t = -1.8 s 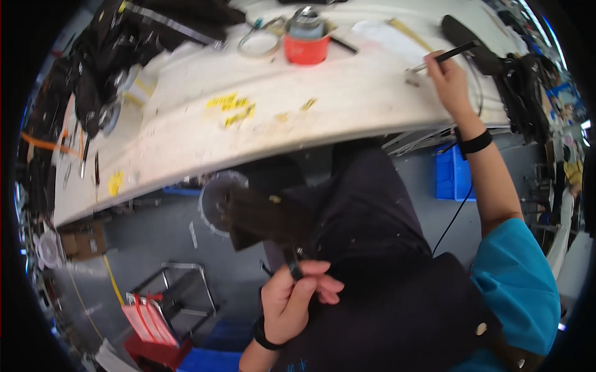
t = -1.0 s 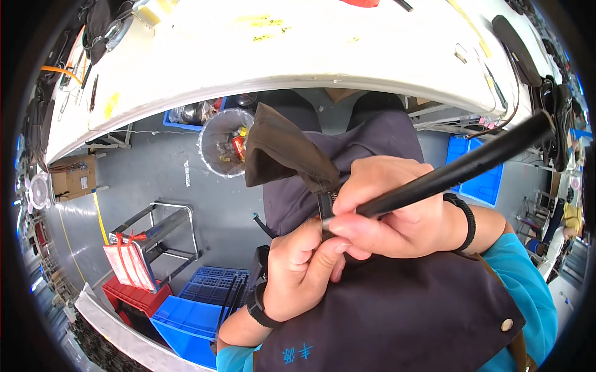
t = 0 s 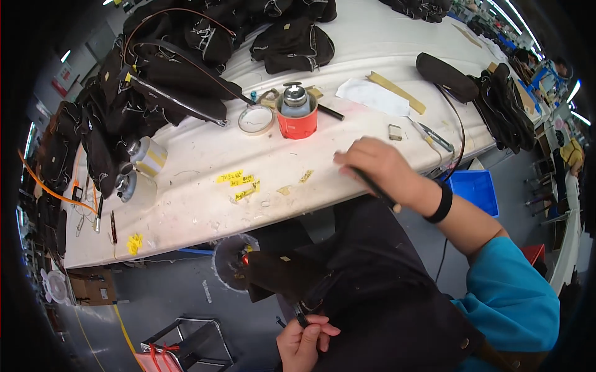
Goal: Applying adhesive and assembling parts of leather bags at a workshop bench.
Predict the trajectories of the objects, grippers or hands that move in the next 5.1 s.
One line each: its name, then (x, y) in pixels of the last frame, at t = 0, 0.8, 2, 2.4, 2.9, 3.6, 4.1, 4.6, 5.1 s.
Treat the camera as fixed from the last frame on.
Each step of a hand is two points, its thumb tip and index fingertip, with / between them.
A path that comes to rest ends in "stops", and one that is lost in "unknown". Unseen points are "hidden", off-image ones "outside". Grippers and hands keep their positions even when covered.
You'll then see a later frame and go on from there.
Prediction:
dark brown pouch with black leather strap: (287, 277) (282, 267) (281, 272) (281, 267) (284, 272) (287, 268) (284, 267) (285, 266) (290, 265)
black-handled metal-tipped tool: (370, 183) (348, 157) stops
small off-white rubber block: (395, 132) (402, 128) (317, 294) (316, 297) (315, 301) (322, 312) hidden hidden hidden
left hand: (315, 325)/(324, 319) (321, 317)/(333, 308) (330, 326)/(332, 300) (330, 324)/(332, 302) (327, 329)/(337, 309) (329, 325)/(338, 310) (323, 323)/(335, 311) (323, 322)/(337, 314) (331, 326)/(338, 303)
right hand: (350, 172)/(347, 164) (401, 130)/(408, 122) (325, 299)/(315, 288) (327, 314)/(311, 310) (328, 313)/(317, 287) (325, 319)/(318, 309) (323, 317)/(314, 313) (318, 320)/(311, 311) (325, 319)/(318, 310)

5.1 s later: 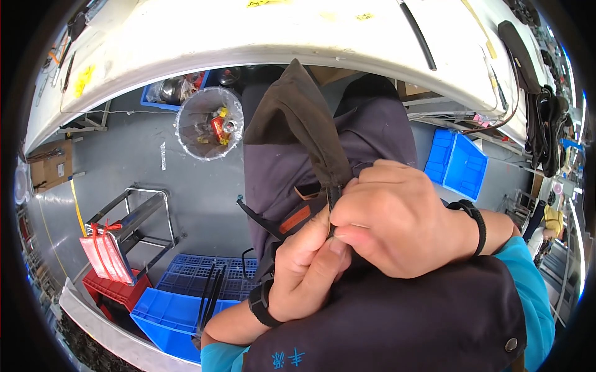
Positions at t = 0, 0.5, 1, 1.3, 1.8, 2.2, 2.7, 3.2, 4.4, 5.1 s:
dark brown pouch with black leather strap: (298, 119) (304, 122) (318, 124) (317, 123) (305, 122) (300, 122) (299, 125) (306, 125) stops
black-handled metal-tipped tool: (418, 33) (418, 33) (418, 33) (418, 33) (418, 33) (418, 33) (418, 33) (418, 33) outside (463, 207)
small off-white rubber block: hidden (367, 212) (384, 218) (377, 236) (367, 225) (366, 218) (425, 118) hidden (462, 45) (462, 45)
left hand: (338, 243)/(353, 207) (345, 242)/(355, 236) (350, 253)/(365, 216) (347, 253)/(361, 203) (350, 245)/(364, 224) (347, 244)/(351, 194) (349, 250)/(348, 183) (330, 239)/(334, 184) (336, 239)/(341, 181) (348, 242)/(358, 225)
right hand: (341, 230)/(341, 210) (361, 238)/(353, 196) (361, 257)/(353, 216) (371, 248)/(375, 223) (349, 230)/(355, 219) (348, 225)/(352, 212) (445, 102)/(425, 106) (445, 28)/(440, 11) outside (351, 217)/(358, 213)

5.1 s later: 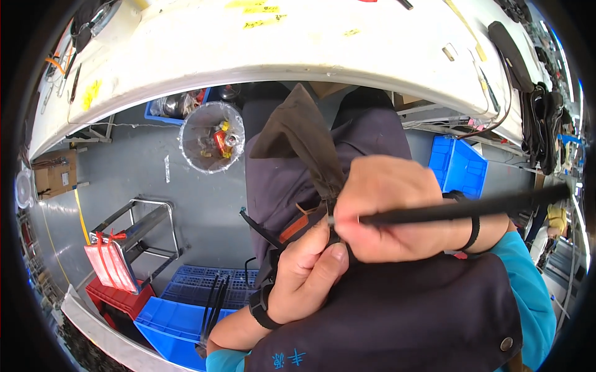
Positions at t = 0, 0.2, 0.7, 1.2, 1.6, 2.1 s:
black-handled metal-tipped tool: (452, 210) (447, 252) (444, 181) (470, 55) (429, 32) (429, 32)
left hand: (341, 245)/(353, 230) (342, 251)/(351, 220) (341, 251)/(344, 200) (342, 249)/(343, 193) (327, 247)/(330, 195) (333, 245)/(336, 194)
right hand: (341, 221)/(348, 217) (343, 231)/(346, 222) (355, 226)/(357, 214) (445, 33)/(440, 20) (463, 43)/(463, 32) (453, 53)/(457, 50)

